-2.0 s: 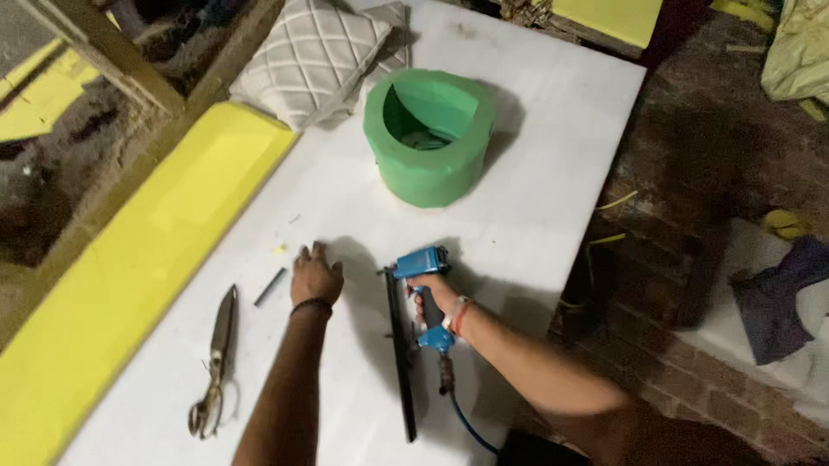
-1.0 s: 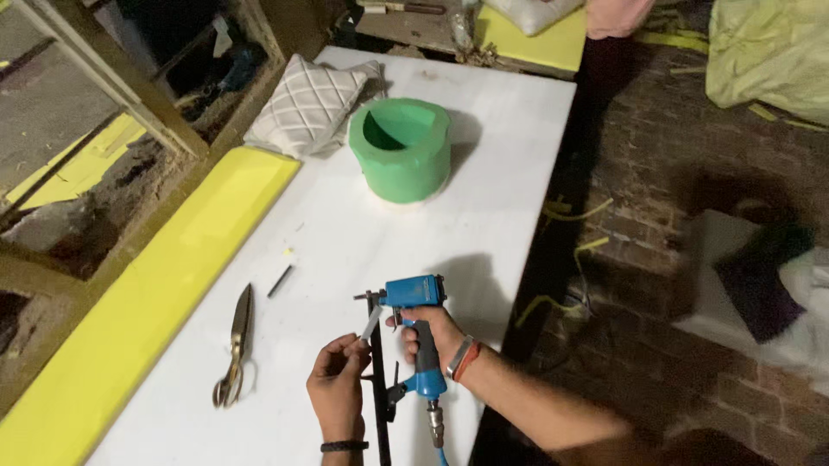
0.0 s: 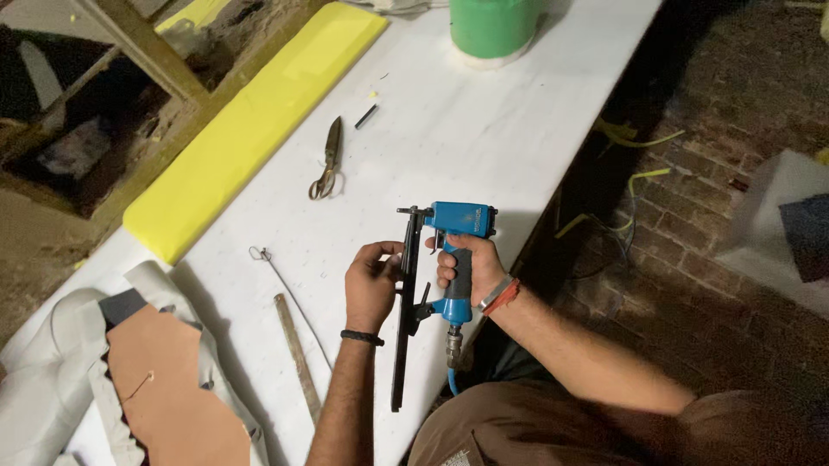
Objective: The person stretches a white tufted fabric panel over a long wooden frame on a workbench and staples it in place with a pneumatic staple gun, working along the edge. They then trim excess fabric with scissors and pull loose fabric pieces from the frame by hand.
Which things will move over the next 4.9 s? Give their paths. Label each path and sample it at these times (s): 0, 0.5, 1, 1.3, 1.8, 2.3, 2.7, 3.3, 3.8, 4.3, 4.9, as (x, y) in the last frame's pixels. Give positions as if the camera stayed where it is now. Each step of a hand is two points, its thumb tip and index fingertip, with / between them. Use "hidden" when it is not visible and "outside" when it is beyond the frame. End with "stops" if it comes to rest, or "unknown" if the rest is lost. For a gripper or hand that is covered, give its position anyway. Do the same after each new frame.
blue pneumatic staple gun: (443, 261) (519, 223) (531, 237) (509, 229) (456, 214) (343, 229) (295, 312) (160, 308) (265, 260) (322, 250) (322, 250)
long white upholstered panel: (175, 388) (175, 388) (175, 388) (175, 388) (175, 388) (175, 388) outside outside (90, 399) (115, 346) (84, 426)
left hand: (400, 255)/(403, 250) (450, 241)/(460, 226) (480, 221)/(503, 246) (450, 221)/(477, 252) (407, 236)/(438, 248) (286, 321)/(290, 316) outside (185, 423)/(149, 408) (167, 388)/(132, 369) (188, 315)/(176, 301) (182, 387)/(181, 358)
right hand: (449, 235)/(431, 243) (540, 203)/(515, 205) (540, 223)/(517, 223) (509, 210)/(489, 217) (444, 201)/(437, 211) (339, 250)/(344, 242) (296, 334)/(319, 317) (170, 324)/(184, 307) (269, 280)/(286, 257) (213, 297)/(225, 324) (234, 332)/(233, 347)

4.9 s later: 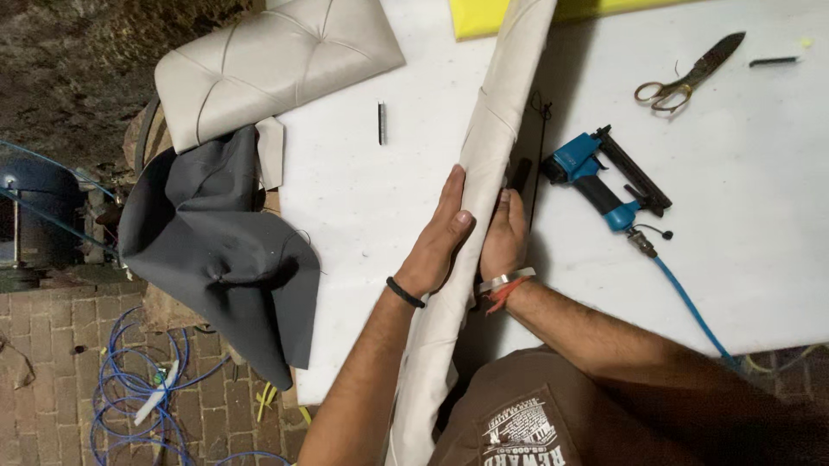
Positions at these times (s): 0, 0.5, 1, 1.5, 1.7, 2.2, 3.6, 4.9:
blue pneumatic staple gun: (604, 181) (604, 181) (598, 163) (470, 150) (473, 151) (461, 189) (447, 258) (544, 255)
long white upholstered panel: (473, 220) (439, 196) (416, 213) (408, 227) (410, 229) (402, 237) (364, 279) (343, 401)
left hand: (465, 213)/(455, 172) (417, 218)/(398, 158) (396, 215)/(386, 146) (410, 210)/(393, 140) (408, 209)/(391, 141) (405, 214)/(388, 143) (390, 298)/(364, 215) (385, 351)/(370, 293)
right hand: (505, 191)/(480, 196) (436, 180)/(432, 183) (585, 185)/(609, 145) (485, 181)/(494, 163) (489, 181)/(496, 165) (468, 219)/(481, 204) (450, 295)/(458, 275) (486, 282)/(489, 253)

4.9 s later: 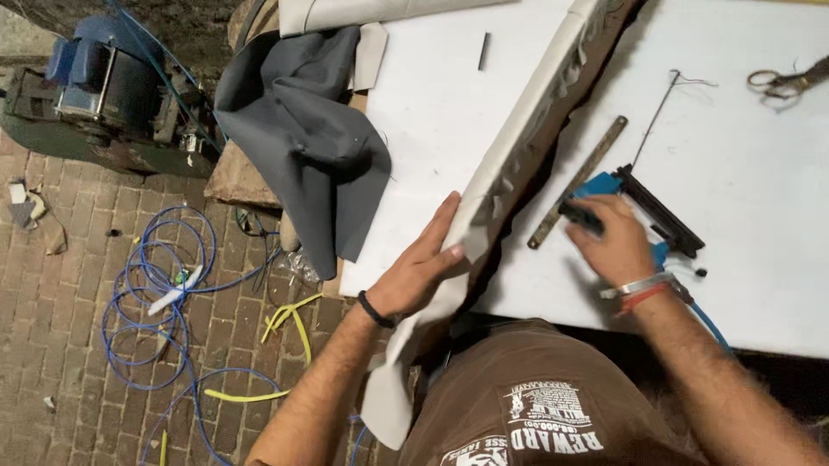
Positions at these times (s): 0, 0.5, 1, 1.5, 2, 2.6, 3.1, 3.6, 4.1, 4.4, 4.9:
blue pneumatic staple gun: (628, 215) (648, 245) (648, 245) (618, 204) (536, 221) (521, 258) (506, 287) (479, 326) (470, 354) (521, 302) (660, 243)
long white upholstered panel: (505, 188) (572, 224) (535, 191) (503, 154) (526, 132) (515, 148) (509, 173) (502, 182) (490, 196) (492, 200) (508, 157)
left hand: (461, 251)/(452, 200) (541, 306)/(524, 246) (511, 270)/(485, 208) (439, 242)/(436, 171) (439, 239)/(432, 171) (439, 244)/(439, 169) (422, 295)/(416, 228) (419, 303)/(412, 227) (412, 339)/(406, 261) (410, 336)/(398, 261) (401, 316)/(380, 265)
right hand: (560, 228)/(568, 204) (583, 260)/(554, 242) (526, 225)/(504, 223) (590, 230)/(624, 187) (528, 241)/(535, 232) (511, 268)/(519, 257) (497, 300)/(505, 281) (479, 330)/(490, 315) (470, 357)/(479, 337) (519, 316)/(537, 304) (627, 261)/(649, 213)

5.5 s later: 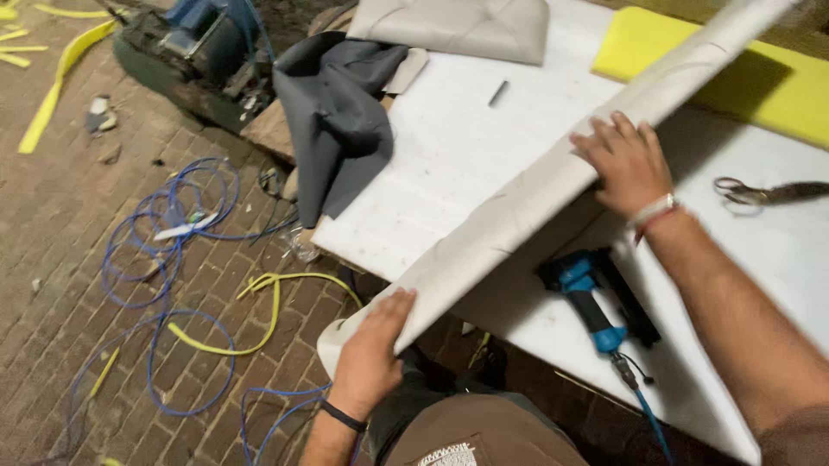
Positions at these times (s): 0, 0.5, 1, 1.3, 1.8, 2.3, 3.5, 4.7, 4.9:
blue pneumatic staple gun: (597, 298) (597, 298) (597, 298) (597, 298) (597, 298) (597, 298) (597, 298) (678, 96) (676, 36)
long white upholstered panel: (557, 181) (518, 168) (520, 192) (524, 201) (455, 215) (519, 184) (511, 176) (516, 176) (522, 165)
left hand: (385, 353)/(409, 289) (296, 289)/(250, 262) (473, 374)/(464, 320) (413, 297)/(406, 262) (405, 216)/(444, 184) (484, 223)/(500, 165) (584, 96)/(588, 66) (571, 103)/(592, 63) (575, 103)/(597, 57)
right hand: (599, 183)/(582, 141) (556, 145)/(560, 114) (576, 123)/(597, 125) (612, 166)/(610, 175) (511, 228)/(496, 228) (623, 129)/(597, 139) (615, 79)/(592, 93) (645, 146)/(665, 137) (644, 91)/(670, 73)

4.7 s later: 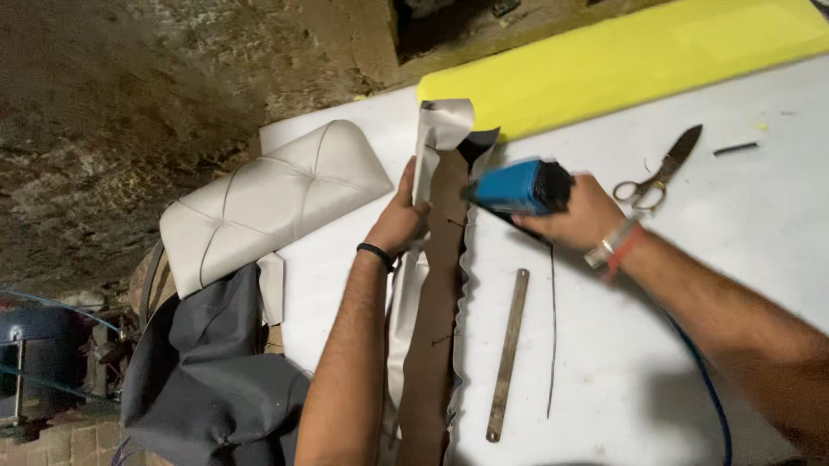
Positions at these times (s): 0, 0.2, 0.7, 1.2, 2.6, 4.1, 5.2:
blue pneumatic staple gun: (522, 194) (478, 143) (470, 160) (465, 194) (539, 248) (567, 262) (463, 216)
long white upholstered panel: (431, 304) (430, 296) (428, 295) (428, 297) (427, 294) (420, 279) (425, 287)
left hand: (425, 208)/(413, 159) (429, 207)/(414, 155) (431, 212)/(413, 159) (420, 243)/(404, 201) (420, 286)/(403, 222) (410, 255)/(388, 203) (416, 263)/(392, 206)
right hand: (521, 225)/(529, 199) (481, 174)/(487, 141) (476, 194)/(477, 165) (472, 224)/(481, 206) (522, 274)/(533, 240) (532, 290)/(555, 252) (466, 242)/(480, 224)

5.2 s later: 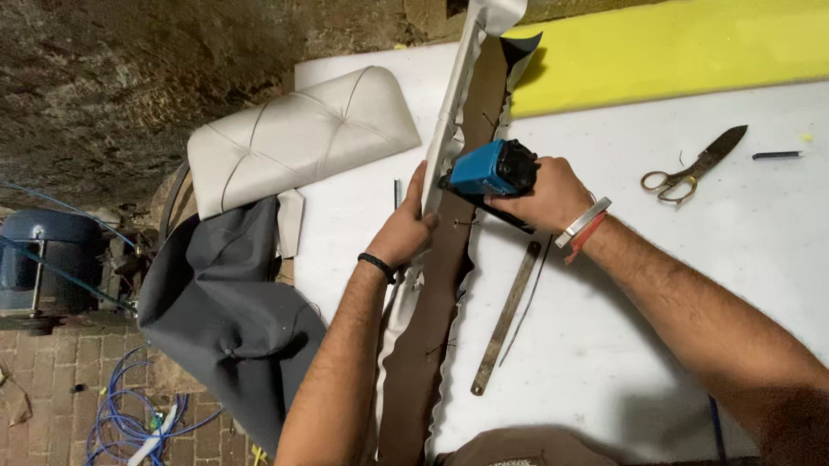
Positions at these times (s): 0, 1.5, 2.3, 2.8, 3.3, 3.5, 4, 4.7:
blue pneumatic staple gun: (494, 179) (567, 270) (578, 291) (578, 291) (544, 248) (501, 220) (486, 238) (537, 278)
long white upholstered panel: (440, 246) (445, 257) (433, 258) (437, 258) (444, 260) (443, 261) (441, 269) (425, 278)
left hand: (436, 221)/(421, 162) (437, 267)/(430, 205) (393, 241)/(409, 212) (425, 265)/(407, 208) (434, 259)/(418, 200) (435, 258)/(419, 199) (434, 264)/(416, 196) (380, 270)/(406, 247)
right hand: (490, 207)/(506, 192) (528, 284)/(545, 253) (424, 252)/(428, 277) (501, 275)/(518, 263) (542, 274)/(559, 256) (511, 253)/(522, 237) (502, 270)/(507, 257) (435, 291)/(437, 296)

